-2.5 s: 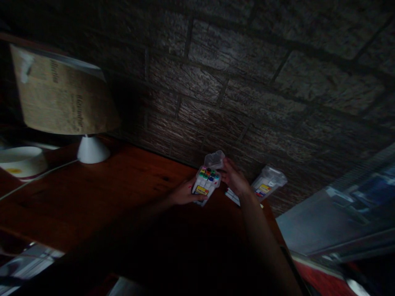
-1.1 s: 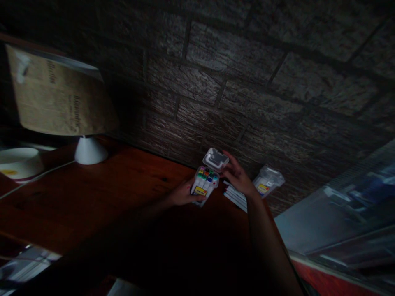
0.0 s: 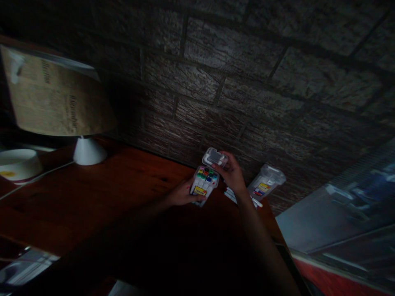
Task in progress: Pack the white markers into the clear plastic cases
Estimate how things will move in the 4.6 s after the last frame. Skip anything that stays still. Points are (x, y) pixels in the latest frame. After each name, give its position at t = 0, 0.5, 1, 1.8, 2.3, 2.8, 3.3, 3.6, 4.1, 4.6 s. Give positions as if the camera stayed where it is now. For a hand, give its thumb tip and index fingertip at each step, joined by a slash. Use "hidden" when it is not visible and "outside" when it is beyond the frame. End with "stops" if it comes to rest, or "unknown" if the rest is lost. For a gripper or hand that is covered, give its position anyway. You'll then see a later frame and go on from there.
clear plastic case full of markers: (204, 183) (205, 182) (205, 182) (202, 181) (217, 168) (215, 165) (225, 157) stops
clear plastic case with yellow label: (267, 183) (267, 183) (267, 183) (267, 183) (267, 183) (267, 183) (263, 184) (263, 182) (209, 177) (209, 182)
left hand: (204, 199)/(204, 183) (204, 199)/(204, 185) (204, 199)/(204, 184) (204, 196)/(203, 179) (201, 187)/(199, 178) (200, 187)/(199, 181) (201, 187)/(200, 181) (200, 186)/(199, 181) (205, 198)/(200, 167) (203, 192)/(204, 173)
right hand: (213, 165)/(218, 153) (214, 164)/(214, 153) (213, 183)/(208, 170) (209, 187)/(209, 170) (224, 168)/(224, 156) (222, 167)/(222, 156) (257, 170)/(279, 161) (263, 174)/(275, 168) (207, 172)/(218, 159) (208, 179)/(209, 169)

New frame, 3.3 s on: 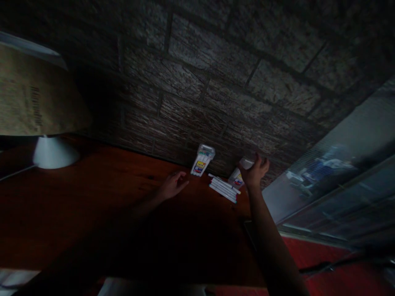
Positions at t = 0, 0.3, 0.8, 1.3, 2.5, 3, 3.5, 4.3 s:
clear plastic case with yellow label: (241, 174) (241, 173) (199, 172) (198, 177) (199, 190) (197, 188) stops
white marker with purple tip: (225, 183) (225, 183) (225, 183) (225, 183) (225, 183) (225, 183) (224, 176) (222, 161)
left hand: (188, 182)/(186, 177) (187, 181)/(186, 177) (193, 191)/(187, 163) (191, 186)/(190, 169) (194, 204)/(196, 184) (193, 199)/(193, 180) stops
right hand: (236, 163)/(253, 155) (241, 166)/(250, 161) (194, 167)/(204, 155) (196, 174)/(196, 165) (213, 160)/(211, 169) (217, 181)/(220, 182) unknown

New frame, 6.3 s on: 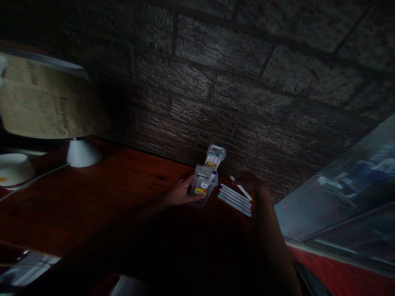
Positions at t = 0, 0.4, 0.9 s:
white marker with yellow tip: (242, 188) (238, 161) (207, 174)
right hand: (233, 184)/(234, 185) (245, 151)/(249, 150) (211, 167)/(211, 166)

